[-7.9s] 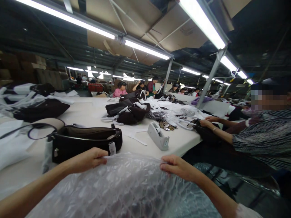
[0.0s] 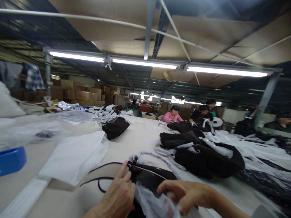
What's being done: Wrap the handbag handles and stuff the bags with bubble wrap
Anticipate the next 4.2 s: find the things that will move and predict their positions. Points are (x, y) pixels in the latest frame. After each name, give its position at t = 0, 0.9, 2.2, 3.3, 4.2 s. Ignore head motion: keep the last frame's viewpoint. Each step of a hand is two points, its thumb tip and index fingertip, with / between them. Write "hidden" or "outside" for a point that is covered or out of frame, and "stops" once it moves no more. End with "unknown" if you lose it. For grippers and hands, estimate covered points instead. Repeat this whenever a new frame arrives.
clear bubble wrap sheet: (155, 205) (151, 196) (163, 217) (154, 171) (136, 165)
black handbag with thin strap: (145, 188) (134, 195) (144, 202) (148, 200) (151, 194)
left hand: (138, 206)/(130, 194) (132, 185)/(131, 184) (130, 199)/(134, 198) (136, 181)/(140, 177) (164, 174)/(162, 175)
right hand: (173, 210)/(161, 198) (134, 169)/(137, 173) (136, 182)/(132, 181) (174, 176)/(174, 179) (179, 180)/(178, 181)

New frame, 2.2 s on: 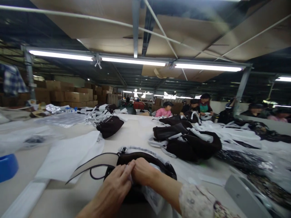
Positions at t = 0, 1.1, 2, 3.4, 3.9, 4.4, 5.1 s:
clear bubble wrap sheet: (155, 195) (146, 159) (130, 157) (161, 168) (165, 178) (152, 174) (138, 174)
black handbag with thin strap: (139, 185) (141, 183) (144, 178) (145, 189) (146, 193) (144, 194) (138, 191)
left hand: (127, 185)/(130, 184) (130, 169)/(134, 165) (155, 161)/(153, 162) (151, 172)/(150, 161) (158, 182)/(162, 179) (122, 169)/(124, 171) (112, 170)/(116, 176)
right hand: (131, 171)/(128, 171) (163, 161)/(163, 164) (166, 163)/(166, 164) unknown

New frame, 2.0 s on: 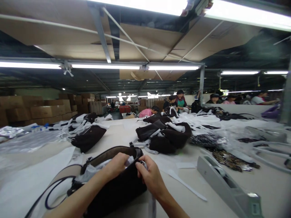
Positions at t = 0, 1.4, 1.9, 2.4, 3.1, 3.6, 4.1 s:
clear bubble wrap sheet: (102, 168) (132, 171) (138, 180) (123, 180) (109, 185) (97, 187) hidden
black handbag with thin strap: (116, 188) (116, 200) (119, 203) (113, 206) (109, 204) (106, 211) (103, 209)
left hand: (130, 165)/(128, 167) (122, 179)/(122, 167) (131, 187)/(136, 182) (92, 186)/(94, 187) (79, 191)/(85, 196) (73, 169)/(80, 170) (40, 195)/(53, 186)

